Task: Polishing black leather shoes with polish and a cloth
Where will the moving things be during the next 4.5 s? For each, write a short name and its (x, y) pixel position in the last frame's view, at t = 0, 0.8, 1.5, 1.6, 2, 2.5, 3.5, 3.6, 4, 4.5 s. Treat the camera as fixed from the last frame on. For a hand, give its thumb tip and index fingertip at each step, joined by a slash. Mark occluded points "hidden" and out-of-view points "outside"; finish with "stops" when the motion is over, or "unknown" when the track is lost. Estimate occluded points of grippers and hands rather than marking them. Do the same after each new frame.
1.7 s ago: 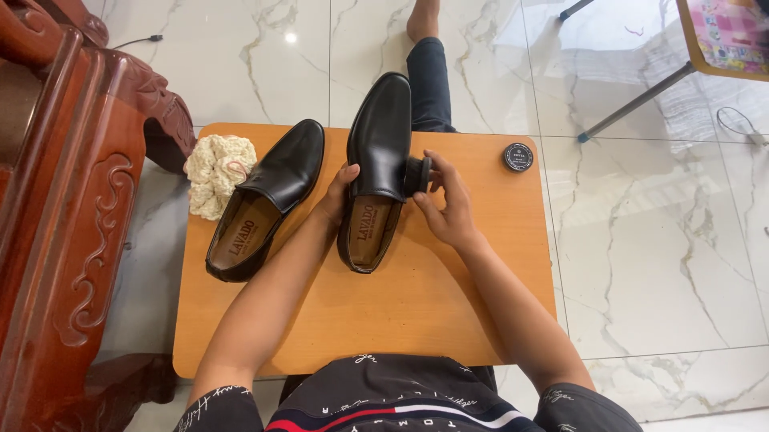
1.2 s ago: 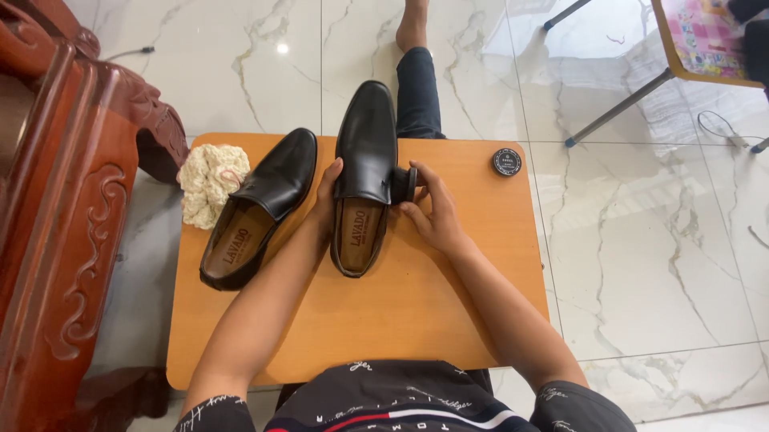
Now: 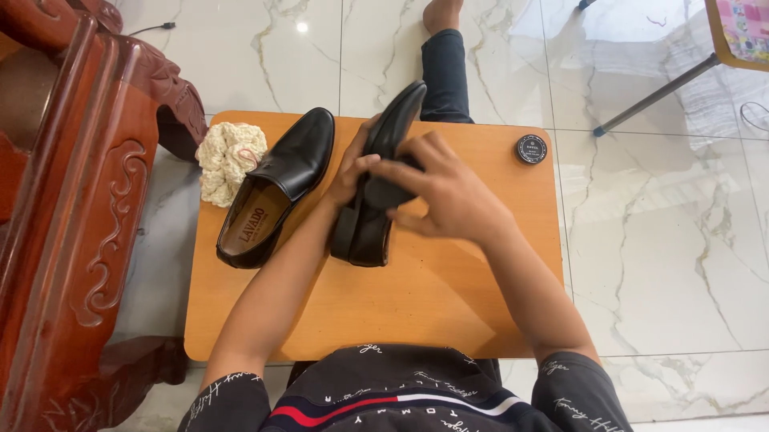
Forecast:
black leather loafer: (377, 178) (382, 186) (387, 195) (388, 194) (387, 186) (381, 192) stops
black oval shoe brush: (392, 182) (356, 254) (348, 275) (352, 270) (366, 248) (370, 232) (350, 271) (366, 236) (379, 223) (358, 257)
left hand: (375, 154)/(385, 109) (369, 164)/(386, 117) (392, 168)/(399, 124) (393, 169)/(399, 124) (381, 144)/(398, 130) (392, 148)/(401, 133) stops
right hand: (384, 214)/(377, 166) (351, 280)/(339, 246) (333, 292)/(337, 270) (344, 296)/(344, 261) (347, 265)/(357, 241) (348, 249)/(365, 220) (329, 298)/(341, 266) (341, 253)/(355, 218) (350, 244)/(376, 213) (344, 283)/(363, 248)

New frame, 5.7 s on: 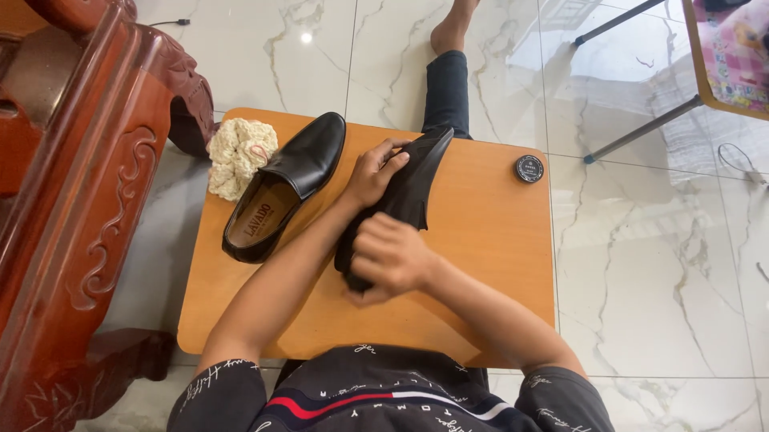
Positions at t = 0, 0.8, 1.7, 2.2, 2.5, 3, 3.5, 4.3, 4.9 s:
black oval shoe brush: (361, 271) (368, 264) (377, 244) (398, 214) (378, 239) (401, 207) (407, 204) (444, 177) (431, 165)
left hand: (406, 156)/(412, 144) (406, 157)/(410, 147) (403, 155)/(407, 142) (402, 154)/(404, 142) (402, 156)/(407, 143) (402, 156)/(405, 143) (402, 154)/(403, 140) (420, 170)/(410, 131) (399, 180)/(416, 125)
right hand: (337, 290)/(363, 266) (343, 283)/(369, 256) (349, 260)/(375, 236) (368, 222)/(399, 204) (348, 254)/(380, 235) (371, 217)/(402, 201) (381, 224)/(422, 207) (447, 173)/(455, 173) (426, 175)/(444, 144)

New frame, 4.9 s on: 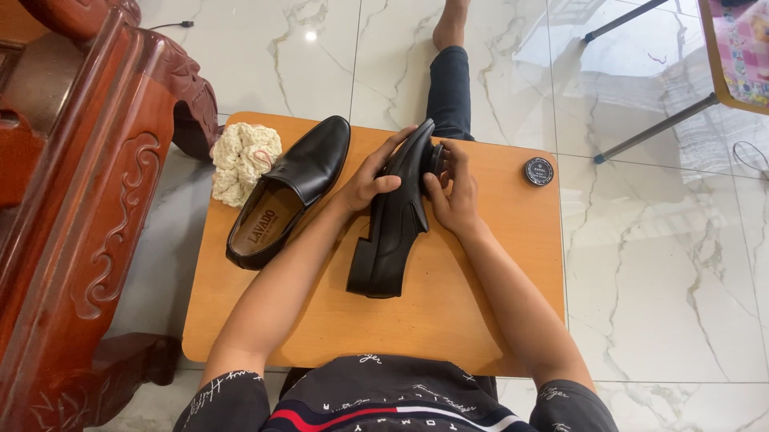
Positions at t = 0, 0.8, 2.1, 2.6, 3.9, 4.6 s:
black oval shoe brush: (434, 163) (426, 175) (444, 154) (444, 158) (445, 148) (443, 143)
right hand: (429, 173)/(448, 141) (431, 175)/(429, 149) (450, 146)/(449, 126) (431, 171)/(448, 134) (445, 162)/(461, 127) (443, 159)/(461, 125)

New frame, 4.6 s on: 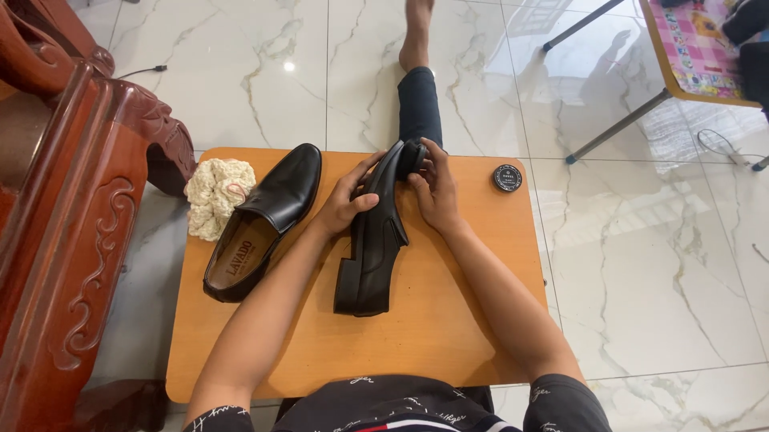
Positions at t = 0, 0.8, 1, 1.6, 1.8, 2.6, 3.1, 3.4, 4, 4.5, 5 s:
right hand: (414, 174)/(427, 141) (415, 184)/(428, 145) (417, 180)/(429, 145) (409, 178)/(423, 142) (410, 180)/(424, 144) (412, 178)/(423, 144) (409, 182)/(426, 142) (409, 187)/(426, 145) (405, 184)/(424, 143) (405, 177)/(413, 143) (403, 174)/(409, 140)

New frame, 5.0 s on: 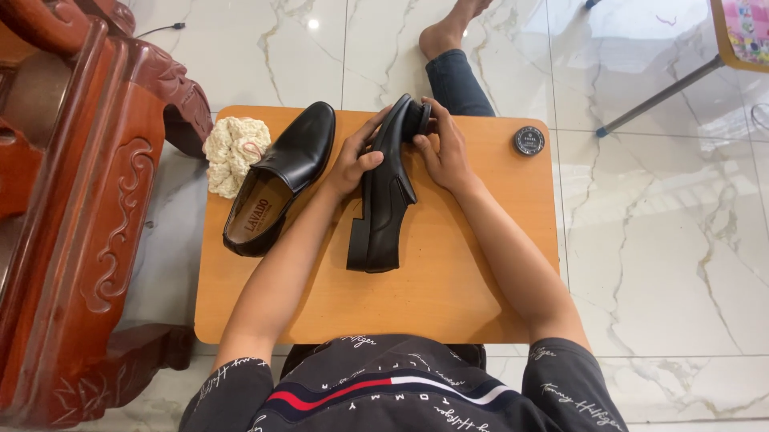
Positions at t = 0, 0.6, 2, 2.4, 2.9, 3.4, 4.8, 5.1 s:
black leather loafer: (382, 190) (388, 192) (368, 185) (370, 196) (358, 191) (359, 192) (366, 195) (366, 200)
black oval shoe brush: (416, 120) (434, 114) (408, 140) (412, 153) (390, 176) (391, 170) (486, 148) (486, 148)
cream knitted cloth: (236, 154) (236, 154) (236, 154) (236, 154) (236, 154) (236, 154) (236, 154) (225, 136)
left hand: (381, 156)/(391, 106) (384, 173)/(400, 108) (370, 142)/(391, 117) (379, 162)/(389, 118) (367, 144)/(383, 122) (366, 146)/(381, 124) (378, 154)/(391, 127) (386, 158)/(393, 127)
right hand: (415, 137)/(422, 99) (424, 131)/(438, 96) (411, 154)/(417, 113) (411, 172)/(420, 133) (393, 198)/(398, 150) (400, 186)/(401, 143) (399, 158)/(405, 137) (229, 173)/(222, 155)

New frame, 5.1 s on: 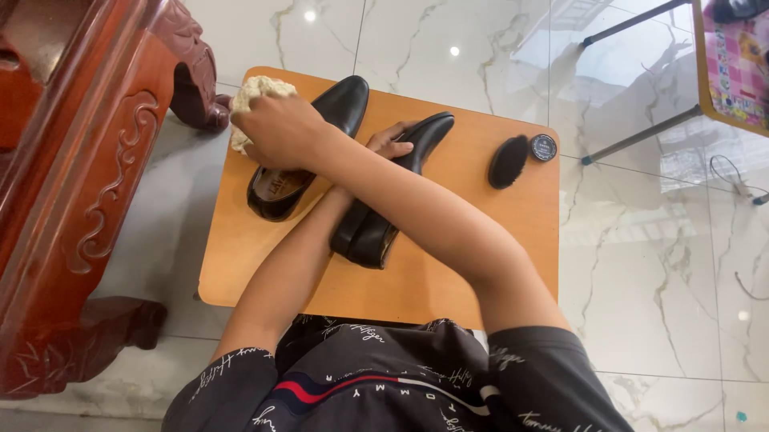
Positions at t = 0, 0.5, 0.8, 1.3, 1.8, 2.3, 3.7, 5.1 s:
black leather loafer: (387, 194) (384, 192) (380, 186) (375, 194) (367, 189) (380, 187) (362, 179) (371, 188)
cream knitted cloth: (257, 106) (263, 84) (483, 110) (428, 109) (415, 133) (413, 153) stops
left hand: (416, 155)/(425, 126) (403, 144)/(416, 122) (395, 139)/(415, 117) (390, 143)/(404, 120) (370, 135)/(386, 132) (392, 132)/(415, 112) (357, 127)/(372, 112) (386, 128)/(402, 120)
right hand: (252, 145)/(247, 125) (301, 71)/(311, 73) (517, 88)/(514, 88) (436, 110)/(442, 130) (422, 138)/(427, 155) (418, 159)/(418, 180) (412, 156)/(416, 157) (413, 156)/(416, 158)

